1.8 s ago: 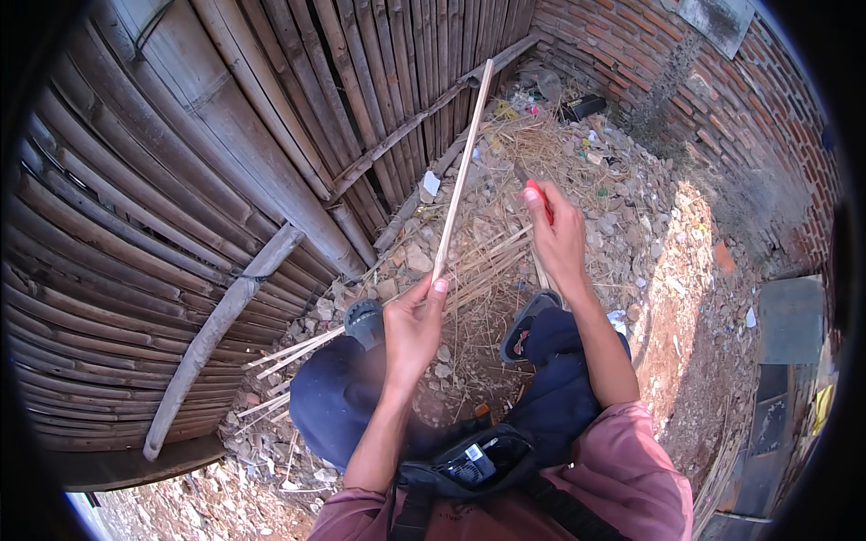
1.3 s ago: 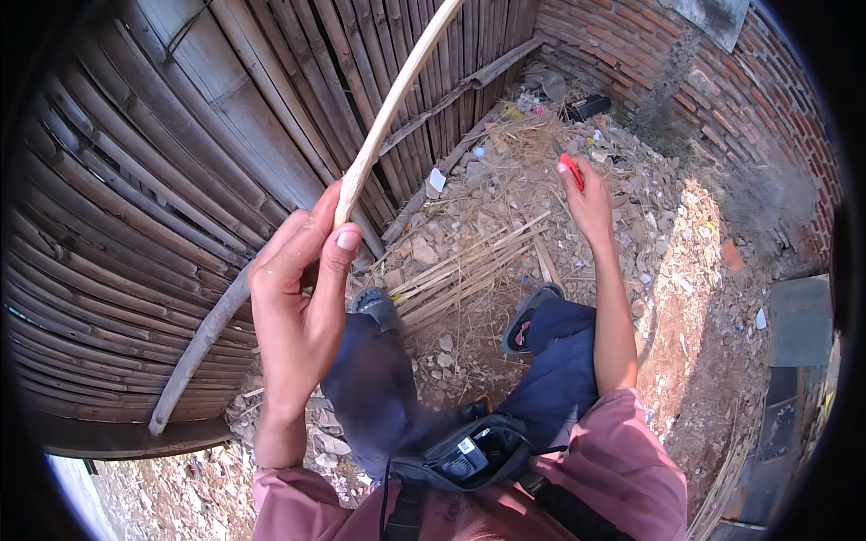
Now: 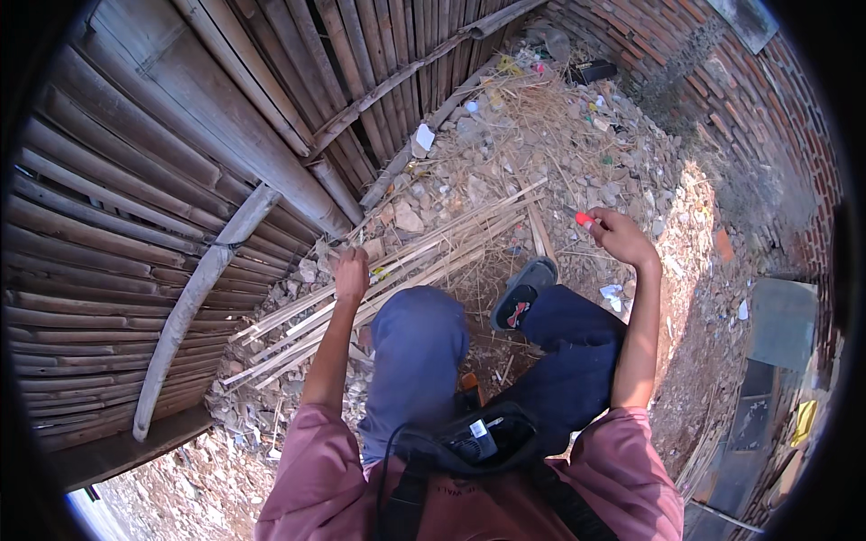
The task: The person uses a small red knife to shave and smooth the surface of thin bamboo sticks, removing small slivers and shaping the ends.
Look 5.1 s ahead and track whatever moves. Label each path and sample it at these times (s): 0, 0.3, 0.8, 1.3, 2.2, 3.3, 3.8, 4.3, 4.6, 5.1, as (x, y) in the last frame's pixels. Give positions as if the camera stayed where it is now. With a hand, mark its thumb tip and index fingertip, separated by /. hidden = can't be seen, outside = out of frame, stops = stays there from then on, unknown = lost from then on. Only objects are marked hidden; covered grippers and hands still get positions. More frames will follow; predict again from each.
red utility knife: (585, 219) (579, 222) (573, 223) (568, 223) (574, 230) (563, 219) (554, 214) (577, 167) (576, 166) (534, 174)
long flat bamboo stick: hidden hidden hidden hidden (364, 319) (290, 354) (331, 281) (342, 255) (402, 236) (472, 250)
left hand: (369, 267)/(365, 255) (369, 308)/(363, 294) (364, 307)/(361, 297) (362, 302)/(357, 293) (373, 316)/(370, 306) (305, 343)/(294, 342) (315, 328)/(314, 321) (316, 330)/(318, 327) (370, 354)/(369, 343) (424, 357)/(450, 364)
right hand: (586, 226)/(588, 223) (581, 230)/(582, 225) (573, 229)/(575, 228) (570, 230)/(571, 225) (573, 236)/(572, 229) (564, 228)/(563, 218) (556, 224)/(555, 212) (573, 177)/(574, 163) (561, 172)/(556, 161) (507, 179)/(480, 168)

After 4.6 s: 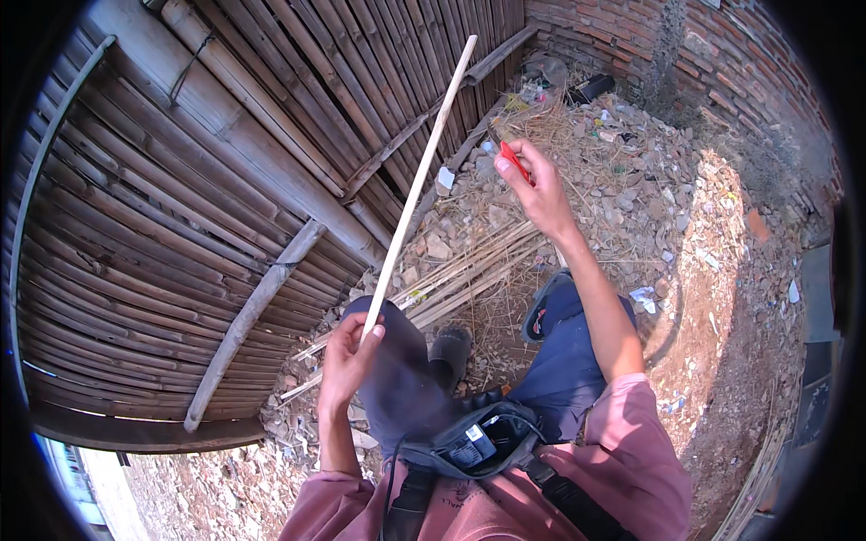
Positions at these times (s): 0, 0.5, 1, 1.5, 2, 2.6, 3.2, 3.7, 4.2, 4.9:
red utility knife: (511, 158) (470, 170) (484, 155) (437, 234) (428, 248) (425, 246) (423, 241) (470, 174) (525, 154) (440, 240)
long flat bamboo stick: (398, 237) (433, 230) (455, 199) (423, 198) (410, 204) (414, 205) (407, 201) (420, 210) (405, 212) (412, 212)
left hand: (378, 327)/(380, 321) (409, 316)/(435, 328) (454, 255)/(448, 256) (433, 247)/(427, 246) (430, 257)/(417, 251) (426, 254)/(419, 257) (419, 247)/(411, 261) (424, 273)/(409, 287) (401, 265)/(401, 281) (438, 271)/(412, 263)
right hand: (495, 164)/(499, 160) (446, 177)/(434, 176) (469, 156)/(459, 160) (434, 245)/(434, 228) (431, 259)/(423, 239) (426, 255)/(423, 237) (424, 249)/(422, 233) (457, 183)/(465, 178) (514, 154)/(524, 151) (431, 251)/(443, 238)

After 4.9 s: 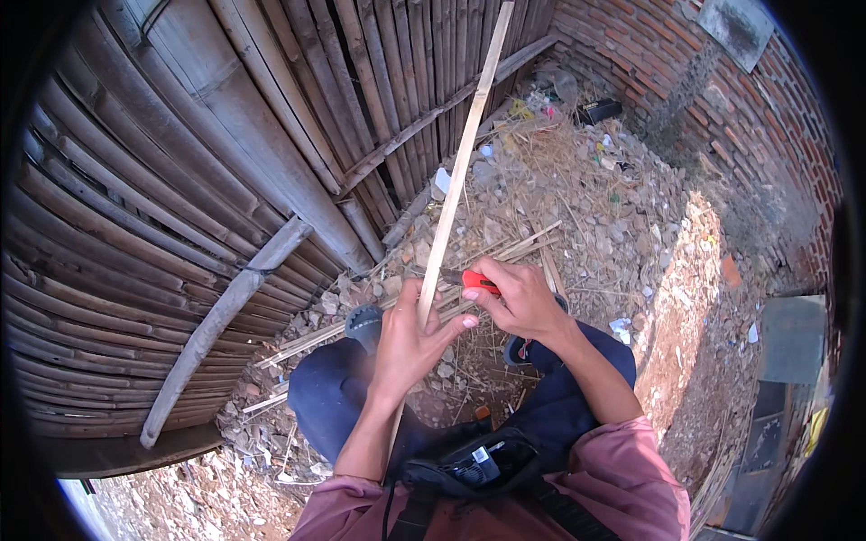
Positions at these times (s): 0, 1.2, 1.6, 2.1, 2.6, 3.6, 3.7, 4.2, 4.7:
red utility knife: (475, 281) (462, 299) (462, 296) (459, 295) (459, 287) (513, 213) (531, 195) (526, 168) (573, 137)
long flat bamboo stick: (441, 241) (457, 235) (458, 235) (456, 238) (452, 239) (471, 251) (477, 258) (463, 262) (489, 273)
left hand: (467, 316)/(434, 302) (467, 312)/(451, 301) (466, 307)/(448, 299) (461, 305)/(447, 300) (461, 298)/(442, 304) (467, 325)/(445, 333) (467, 332)/(445, 340) (458, 336)/(434, 345) (465, 349)/(441, 356)
right hand: (465, 295)/(476, 278) (458, 312)/(458, 294) (460, 308)/(456, 293) (460, 306)/(456, 290) (457, 300)/(454, 281) (502, 218)/(507, 210) (518, 200)/(521, 195) (517, 169)/(519, 166) (559, 136)/(559, 137)

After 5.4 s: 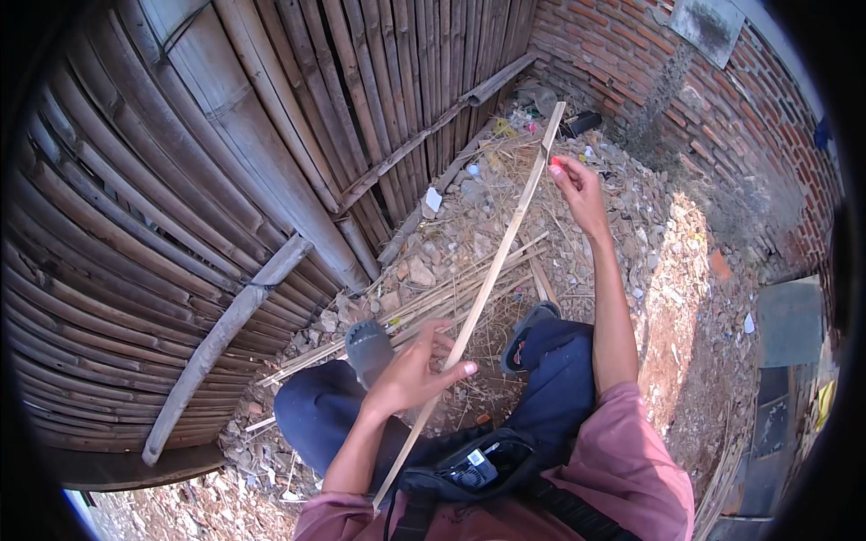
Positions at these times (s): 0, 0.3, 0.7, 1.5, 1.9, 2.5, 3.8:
red utility knife: (556, 164) (524, 195) (485, 240) (520, 178) (533, 271) (506, 277) (507, 246)
long flat bamboo stick: (484, 291) (464, 294) (439, 310) (447, 328) (404, 320) (407, 314) (454, 309)
left hand: (467, 360)/(450, 324) (475, 312)/(443, 272) (459, 301)/(457, 292) (458, 323)/(451, 327) (416, 304)/(411, 306) (432, 303)/(416, 299) (453, 312)/(471, 324)
right hand: (551, 170)/(549, 164) (511, 202)/(514, 190) (477, 252)/(478, 234) (519, 172)/(521, 167) (531, 275)/(540, 275) (508, 283)/(510, 282) (486, 237)/(467, 232)

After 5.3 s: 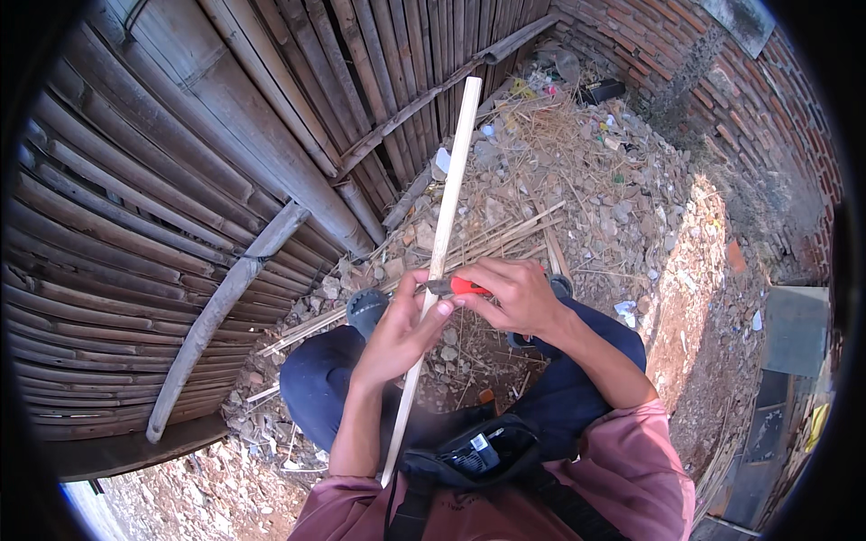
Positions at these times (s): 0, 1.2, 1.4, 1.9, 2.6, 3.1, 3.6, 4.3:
red utility knife: (464, 285) (455, 286) (458, 280) (456, 283) (459, 278) (459, 278) (456, 275) (454, 268)
left hand: (450, 301)/(444, 283) (463, 308)/(423, 245) (466, 304)/(426, 242) (465, 297)/(423, 242) (462, 294)/(451, 282) (455, 288)/(450, 283) (452, 281)/(448, 279) (448, 274)/(446, 271)
right hand: (458, 302)/(459, 279) (459, 300)/(446, 273) (461, 295)/(451, 268) (459, 295)/(451, 269) (461, 292)/(459, 273) (461, 291)/(460, 272) (456, 285)/(460, 271) (457, 278)/(453, 257)

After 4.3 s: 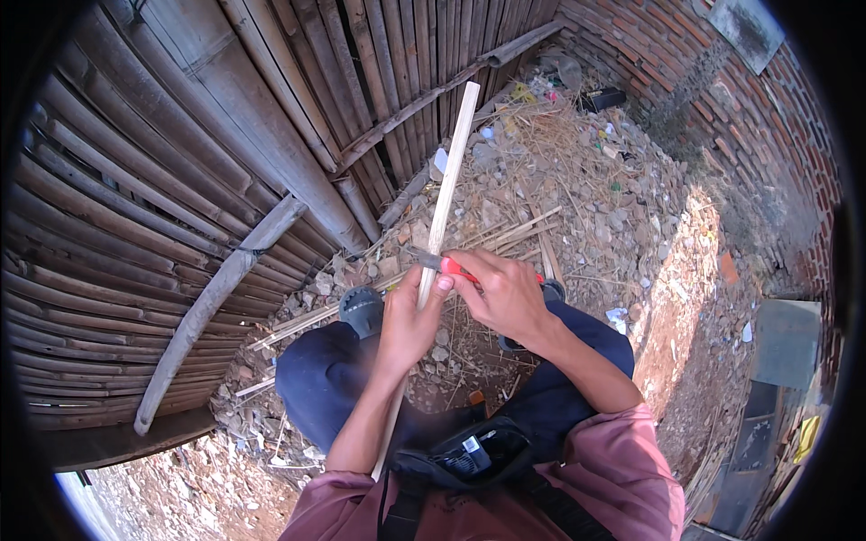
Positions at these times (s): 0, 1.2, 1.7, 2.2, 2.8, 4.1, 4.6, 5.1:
left hand: (445, 274)/(443, 271) (445, 280)/(442, 275) (446, 279)/(449, 284) (445, 274)/(449, 277) (447, 275)/(443, 272) (455, 284)/(453, 284) (456, 289)/(451, 289) (444, 278)/(439, 283)

